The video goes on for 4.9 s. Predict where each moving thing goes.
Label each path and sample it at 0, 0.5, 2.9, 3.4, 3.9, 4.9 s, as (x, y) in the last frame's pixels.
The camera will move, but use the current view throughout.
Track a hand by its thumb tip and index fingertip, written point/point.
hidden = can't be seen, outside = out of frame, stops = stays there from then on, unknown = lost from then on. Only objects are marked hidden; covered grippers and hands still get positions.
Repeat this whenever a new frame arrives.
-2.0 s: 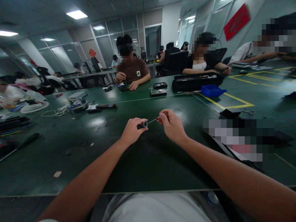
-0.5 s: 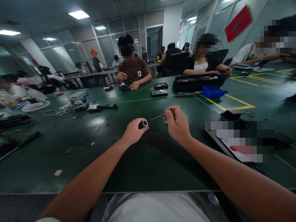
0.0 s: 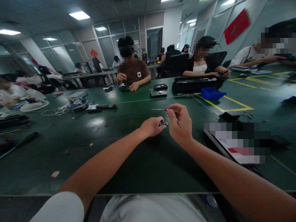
small red-handled screwdriver: (165, 110) (163, 111) (158, 118) (158, 118) (158, 117) (158, 121)
black cylindrical part with silver rim: (161, 123) (155, 123) hidden hidden (72, 121) (144, 129)
left hand: (166, 126)/(164, 124) (160, 125)/(158, 124) unknown
right hand: (170, 111)/(169, 107) (167, 111)/(167, 109) (159, 116)/(158, 115) (159, 116)/(159, 115) (160, 115)/(159, 114) (159, 117)/(158, 118)

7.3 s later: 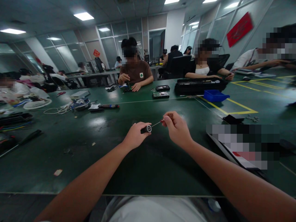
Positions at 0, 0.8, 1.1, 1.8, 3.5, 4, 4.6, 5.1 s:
black cylindrical part with silver rim: (147, 129) (144, 126) (147, 130) (150, 134) hidden hidden (84, 121) (144, 122)
left hand: (150, 133)/(152, 124) (148, 130)/(149, 122) (153, 134)/(152, 127) (154, 137)/(154, 135) unknown

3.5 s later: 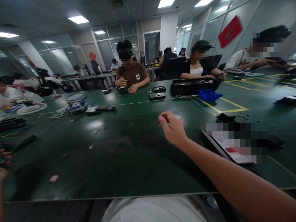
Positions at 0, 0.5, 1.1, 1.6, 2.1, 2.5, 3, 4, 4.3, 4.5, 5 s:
black cylindrical part with silver rim: hidden hidden (80, 125) (140, 124) (143, 130) stops

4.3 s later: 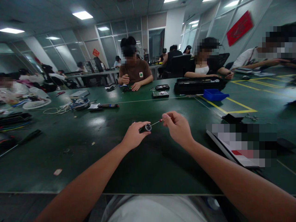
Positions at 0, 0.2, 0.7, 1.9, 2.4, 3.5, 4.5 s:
right hand: (163, 114)/(163, 119) (161, 117)/(162, 122) (164, 117)/(159, 115) (165, 114)/(163, 117) (160, 117)/(163, 121) (165, 113)/(163, 116) (160, 121)/(159, 122)

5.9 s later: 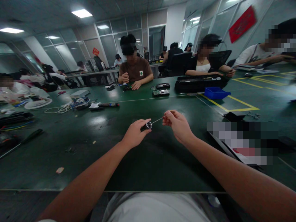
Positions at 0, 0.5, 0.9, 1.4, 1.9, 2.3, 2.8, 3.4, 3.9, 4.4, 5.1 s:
right hand: (165, 111)/(164, 115) (161, 118)/(160, 118) (166, 115)/(160, 114) (164, 114)/(162, 115) (167, 110)/(166, 114) (164, 112)/(164, 117) (164, 115)/(163, 120) (163, 117)/(162, 116) (169, 109)/(168, 114) (166, 112)/(165, 115) (164, 117)/(161, 118)

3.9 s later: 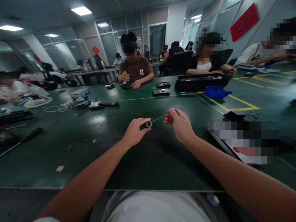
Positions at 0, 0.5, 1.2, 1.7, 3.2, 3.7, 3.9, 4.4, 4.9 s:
black cylindrical part with silver rim: (146, 125) (146, 124) (145, 125) (145, 125) (146, 125) (146, 125) (145, 125) (138, 121) (141, 130)
left hand: (150, 128)/(151, 119) (150, 128)/(150, 119) (149, 129)/(150, 120) (149, 129)/(149, 119) (149, 128)/(151, 120) (149, 129)/(150, 121) (149, 129)/(149, 121) (144, 121)/(143, 120) (146, 132)/(144, 132)
right hand: (169, 108)/(168, 113) (166, 111)/(165, 114) (164, 116)/(162, 117) (165, 114)/(161, 114) (166, 111)/(164, 114) (168, 110)/(166, 114) (169, 111)/(167, 114) (168, 110)/(166, 113) (167, 111)/(165, 114)

